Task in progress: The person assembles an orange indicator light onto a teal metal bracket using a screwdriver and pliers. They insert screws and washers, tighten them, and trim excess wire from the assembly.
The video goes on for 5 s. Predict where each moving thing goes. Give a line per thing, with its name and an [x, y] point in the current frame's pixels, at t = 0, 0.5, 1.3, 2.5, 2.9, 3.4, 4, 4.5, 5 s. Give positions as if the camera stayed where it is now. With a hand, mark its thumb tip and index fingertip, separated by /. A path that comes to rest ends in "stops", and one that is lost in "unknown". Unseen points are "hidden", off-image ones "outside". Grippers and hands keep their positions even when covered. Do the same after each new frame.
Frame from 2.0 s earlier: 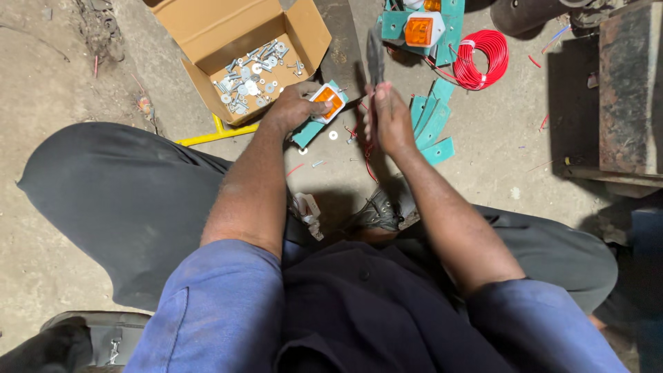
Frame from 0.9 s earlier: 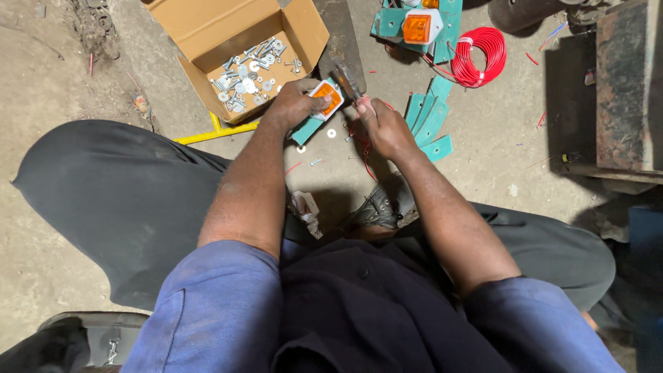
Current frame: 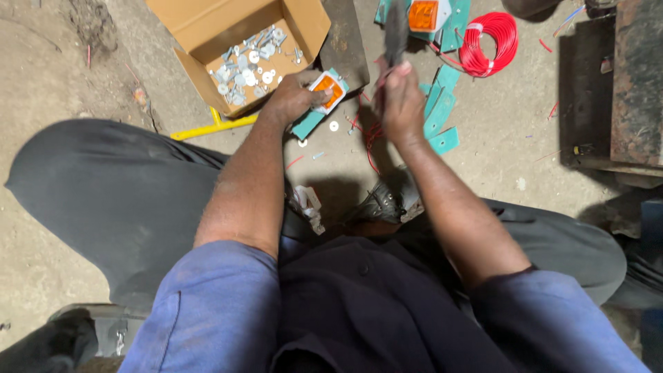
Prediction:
orange indicator light on teal bracket: [319, 102] [318, 104] [342, 88] [337, 81] [328, 91] [335, 96] [337, 97] [328, 95] [325, 99]
pink-handled pliers: [392, 64] [385, 123] hidden [403, 145] stops
small silver screw: hidden hidden hidden [351, 136] [345, 123] [338, 126] [331, 129] [350, 97] [331, 95]
left hand: [330, 94]/[325, 80] [330, 101]/[319, 78] [333, 80]/[317, 61] [331, 97]/[324, 85] [322, 110]/[313, 87] [319, 101]/[327, 95] [329, 111]/[331, 99] [325, 109]/[321, 98] [324, 112]/[316, 96]
right hand: [398, 70]/[387, 78] [382, 117]/[393, 123] [382, 94]/[368, 100] [357, 148]/[354, 142] [350, 132]/[351, 126] [338, 119]/[333, 101] [320, 138]/[316, 128] [351, 95]/[352, 88] [331, 95]/[331, 87]

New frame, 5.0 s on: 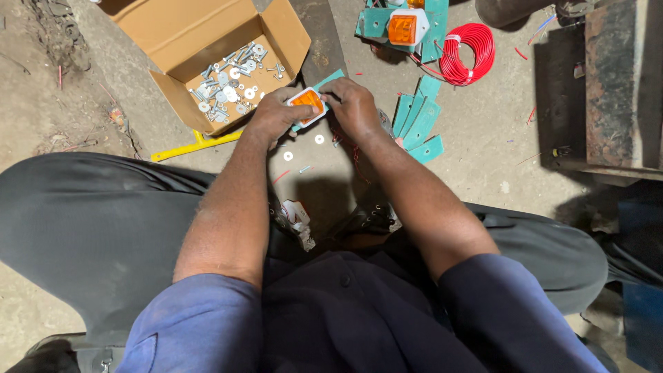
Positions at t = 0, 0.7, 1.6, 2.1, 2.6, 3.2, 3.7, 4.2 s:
orange indicator light on teal bracket: [315, 100] [317, 103] [317, 101] [317, 99] [321, 97] [325, 95] [326, 92] [323, 74]
pink-handled pliers: [387, 126] hidden [383, 118] [373, 102] [366, 108] [351, 126] [355, 122] [345, 167]
left hand: [315, 114]/[306, 97] [316, 117]/[307, 101] [312, 110]/[304, 95] [313, 107]/[300, 94] [317, 102]/[309, 93] [322, 98]/[315, 90] [321, 97]/[313, 90] [316, 78]/[309, 72]
right hand: [322, 95]/[322, 87] [344, 96]/[343, 82] [376, 115]/[384, 110] [365, 112]/[367, 101] [368, 119]/[361, 103] [352, 111]/[358, 107] [355, 120]/[362, 116] [358, 148]/[366, 150]

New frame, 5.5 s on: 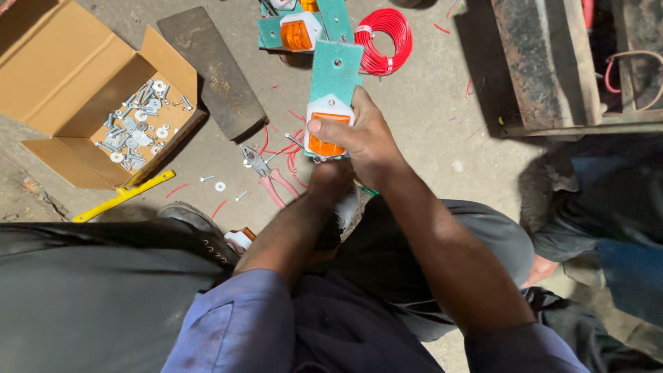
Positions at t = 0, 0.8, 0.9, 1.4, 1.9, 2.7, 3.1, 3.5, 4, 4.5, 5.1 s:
orange indicator light on teal bracket: [333, 100] [379, 66] [367, 74] [334, 97] [325, 96] [284, 65] [278, 70] [282, 70] [277, 82] [270, 87] [266, 92]
green-handled screwdriver with yellow shaft: [325, 164] [257, 116] [218, 129] [273, 246] [223, 236] [183, 241] [197, 228] [191, 219] [200, 242] [201, 247] [190, 243]
left hand: [360, 158]/[360, 143] [237, 131]/[230, 121] [220, 144]/[213, 139] [257, 231]/[273, 207] [241, 235]/[207, 192] [180, 273]/[157, 253] [172, 270]/[184, 261] [178, 263]/[163, 246] [152, 277]/[142, 262] [148, 282]/[169, 267] [164, 294]/[146, 269]
right hand: [316, 126]/[323, 94] [357, 85]/[370, 52] [348, 89]/[359, 60] [311, 121]/[326, 88] [303, 121]/[322, 84] [258, 90]/[286, 47] [254, 98]/[283, 52] [258, 97]/[287, 54] [254, 110]/[282, 81] [249, 112]/[283, 77] [244, 119]/[276, 83]

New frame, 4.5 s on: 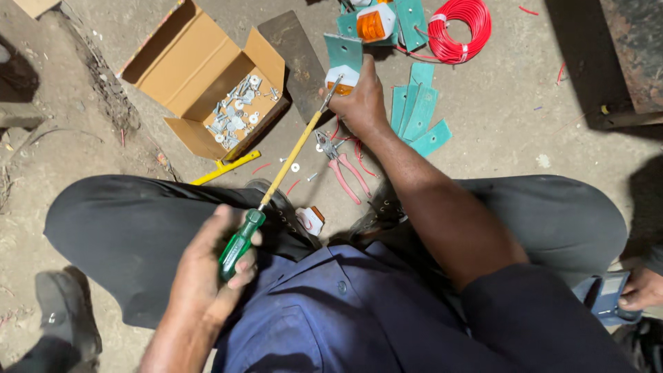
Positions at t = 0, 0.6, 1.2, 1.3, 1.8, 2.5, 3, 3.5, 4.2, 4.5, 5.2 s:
orange indicator light on teal bracket: [342, 68] [337, 73] [333, 90] [325, 102] [309, 128] [313, 127] [313, 127] [311, 126] [311, 125] [310, 125] [315, 117]
green-handled screwdriver with yellow shaft: [278, 181] [269, 177] [268, 189] [267, 197] [263, 192] [263, 176] [266, 181] [265, 189] [257, 183] [269, 190] [256, 169]
left hand: [235, 217]/[250, 212] [245, 229]/[234, 207] [239, 227]/[239, 220] [237, 225]/[246, 221] [241, 220]/[245, 212] [237, 205]/[239, 201] [249, 212]/[245, 205] [246, 213]/[245, 202] [241, 218]/[240, 194] [253, 216]/[253, 205] [234, 199]/[231, 183]
right hand: [322, 91]/[354, 58] [317, 97]/[347, 64] [315, 116]/[340, 91] [311, 127]/[335, 101] [301, 145]/[320, 124] [301, 145]/[322, 130] [303, 145]/[324, 130] [301, 143]/[322, 128] [300, 145]/[323, 125] [299, 144]/[328, 120] [305, 133]/[322, 109]

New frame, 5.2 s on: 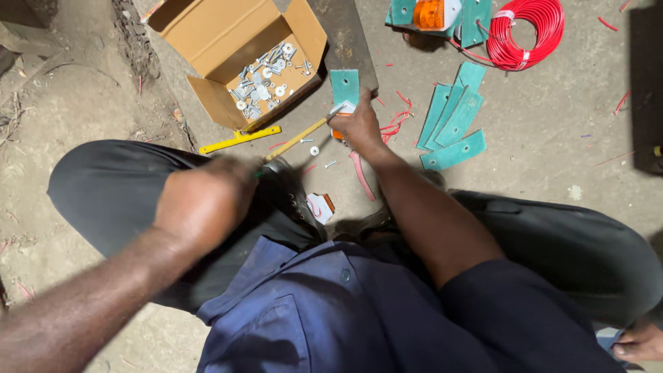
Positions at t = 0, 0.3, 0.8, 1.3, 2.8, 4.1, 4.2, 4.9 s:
green-handled screwdriver with yellow shaft: [278, 152] [273, 163] [276, 160] [272, 160] [282, 160] [283, 165] [276, 156] [275, 153]
left hand: [249, 180]/[249, 163] [249, 173]/[246, 167] [249, 193]/[251, 162] [256, 186]/[257, 161] [261, 191]/[266, 178] [264, 193]/[265, 176] [252, 190]/[256, 166] [248, 189]/[252, 167]

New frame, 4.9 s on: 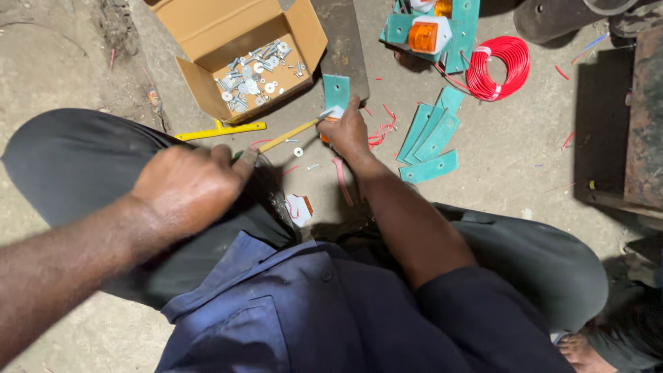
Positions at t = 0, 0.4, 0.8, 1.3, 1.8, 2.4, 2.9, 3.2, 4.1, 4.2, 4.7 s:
left hand: [235, 180]/[241, 157] [246, 168]/[242, 158] [242, 158]/[237, 144] [240, 168]/[236, 154] [220, 172]/[237, 146] [221, 178]/[241, 152] [239, 170]/[243, 157] [234, 164]/[236, 142] [250, 170]/[245, 161] [237, 173]/[242, 147] [244, 161]/[246, 153]

